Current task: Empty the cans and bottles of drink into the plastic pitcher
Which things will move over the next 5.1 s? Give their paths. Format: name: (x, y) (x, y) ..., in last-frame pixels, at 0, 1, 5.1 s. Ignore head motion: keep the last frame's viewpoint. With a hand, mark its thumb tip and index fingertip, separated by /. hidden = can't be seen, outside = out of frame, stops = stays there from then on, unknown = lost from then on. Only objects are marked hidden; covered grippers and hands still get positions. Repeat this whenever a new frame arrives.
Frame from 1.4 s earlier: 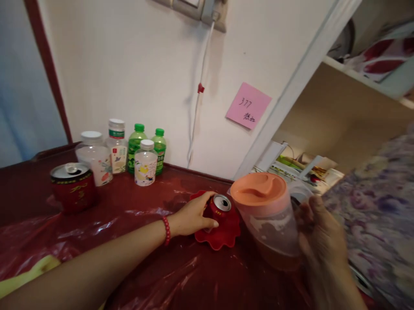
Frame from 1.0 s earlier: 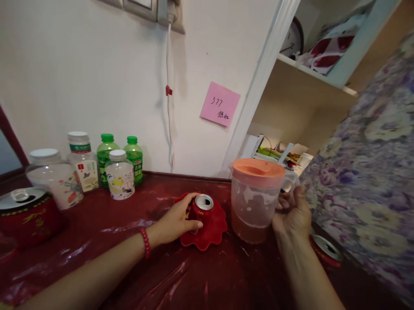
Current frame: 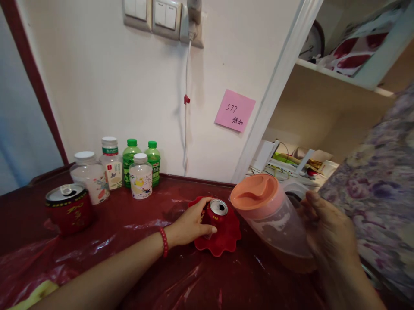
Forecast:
clear plastic pitcher with orange lid: (272, 220) (272, 210) hidden
right hand: (306, 193)/(309, 202) (319, 198)/(309, 208) unknown

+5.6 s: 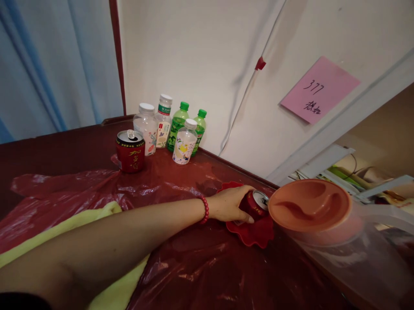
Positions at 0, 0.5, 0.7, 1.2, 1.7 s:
clear plastic pitcher with orange lid: hidden (317, 230) (320, 221) (308, 213) (311, 211)
left hand: (252, 225)/(259, 194) (253, 220)/(261, 193) (258, 218)/(263, 191) (262, 212)/(260, 187) (261, 212)/(255, 182)

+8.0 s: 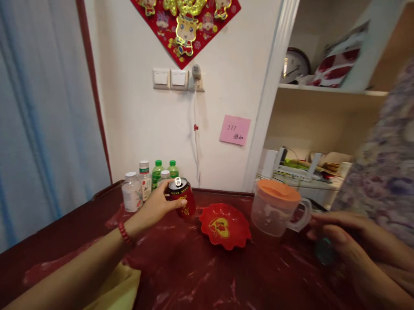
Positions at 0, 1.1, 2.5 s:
red can with black band and gold lettering: (182, 197) (221, 210) (222, 211)
left hand: (186, 200)/(180, 182) (227, 212)/(220, 195) (225, 223)/(221, 203)
right hand: (326, 232)/(314, 220) (312, 200)/(298, 206) (294, 186)/(297, 192)

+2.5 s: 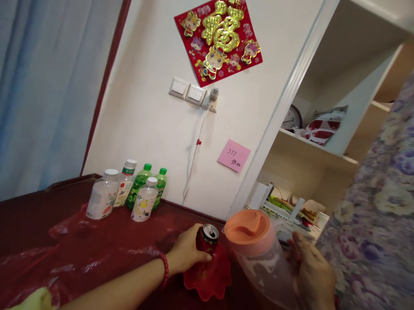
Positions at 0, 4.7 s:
red can with black band and gold lettering: (207, 243) (214, 253)
left hand: (208, 260)/(207, 232) (218, 279)/(212, 242)

